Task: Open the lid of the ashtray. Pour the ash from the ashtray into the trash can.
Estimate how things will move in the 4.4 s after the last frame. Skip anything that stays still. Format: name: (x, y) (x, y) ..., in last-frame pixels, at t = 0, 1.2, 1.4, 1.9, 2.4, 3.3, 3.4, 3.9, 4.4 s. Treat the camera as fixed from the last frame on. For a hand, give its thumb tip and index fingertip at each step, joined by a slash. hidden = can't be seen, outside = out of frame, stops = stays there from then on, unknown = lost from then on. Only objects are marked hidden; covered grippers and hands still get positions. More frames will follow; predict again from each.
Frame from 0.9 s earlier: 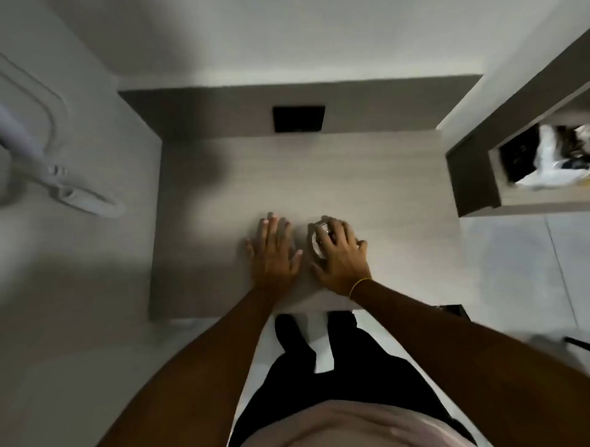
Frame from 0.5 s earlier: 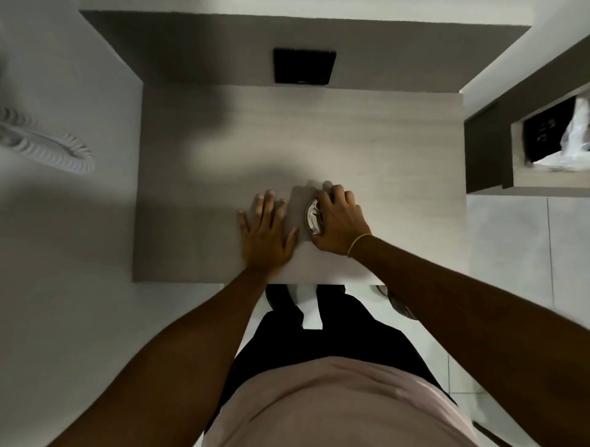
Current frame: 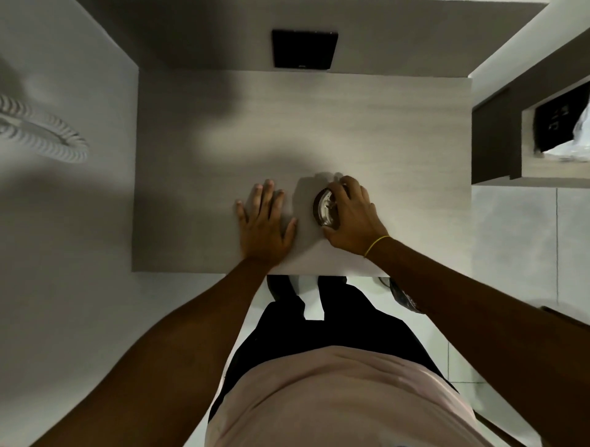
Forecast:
metal ashtray lid with center hole: (338, 206) (398, 204) stops
round metal ashtray bowl: (333, 208) (333, 208) (332, 209) (460, 215) (516, 297) (439, 290) (437, 287) (432, 282) (433, 281)
left hand: (293, 218)/(277, 191) (291, 218)/(277, 191) (292, 218)/(278, 191) (353, 217)/(349, 184) (506, 295)/(532, 268) (394, 295)/(425, 284) stops
right hand: (323, 232)/(331, 187) (360, 201)/(363, 192) (359, 206)/(352, 193) (480, 225)/(483, 210) (518, 316)/(548, 304) (440, 289)/(451, 275) (436, 287)/(449, 270) (439, 281)/(442, 269) (439, 281)/(439, 265)

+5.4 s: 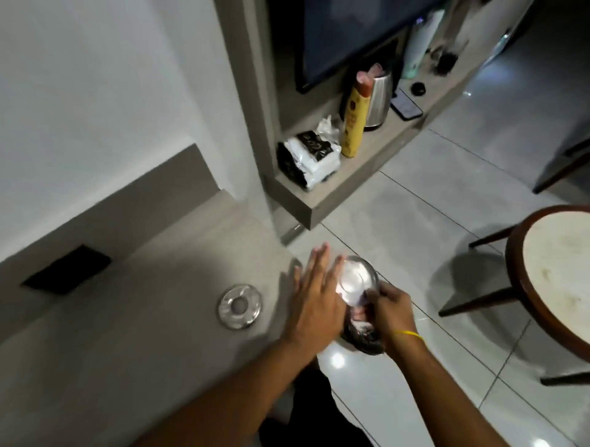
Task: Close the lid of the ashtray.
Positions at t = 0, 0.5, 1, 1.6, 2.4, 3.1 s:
metal ashtray lid with center hole: (240, 306) (240, 306) (240, 306) (219, 327) (188, 358) (195, 368)
round metal ashtray bowl: (355, 281) (200, 327) (190, 370) stops
left hand: (340, 298)/(339, 256) (155, 380)/(135, 341) (168, 405)/(148, 386) (175, 408)/(152, 386) stops
right hand: (369, 304)/(362, 300) (227, 324)/(217, 318) (203, 352)/(207, 344) (220, 338)/(208, 301) (172, 399)/(165, 355) (184, 404)/(170, 367)

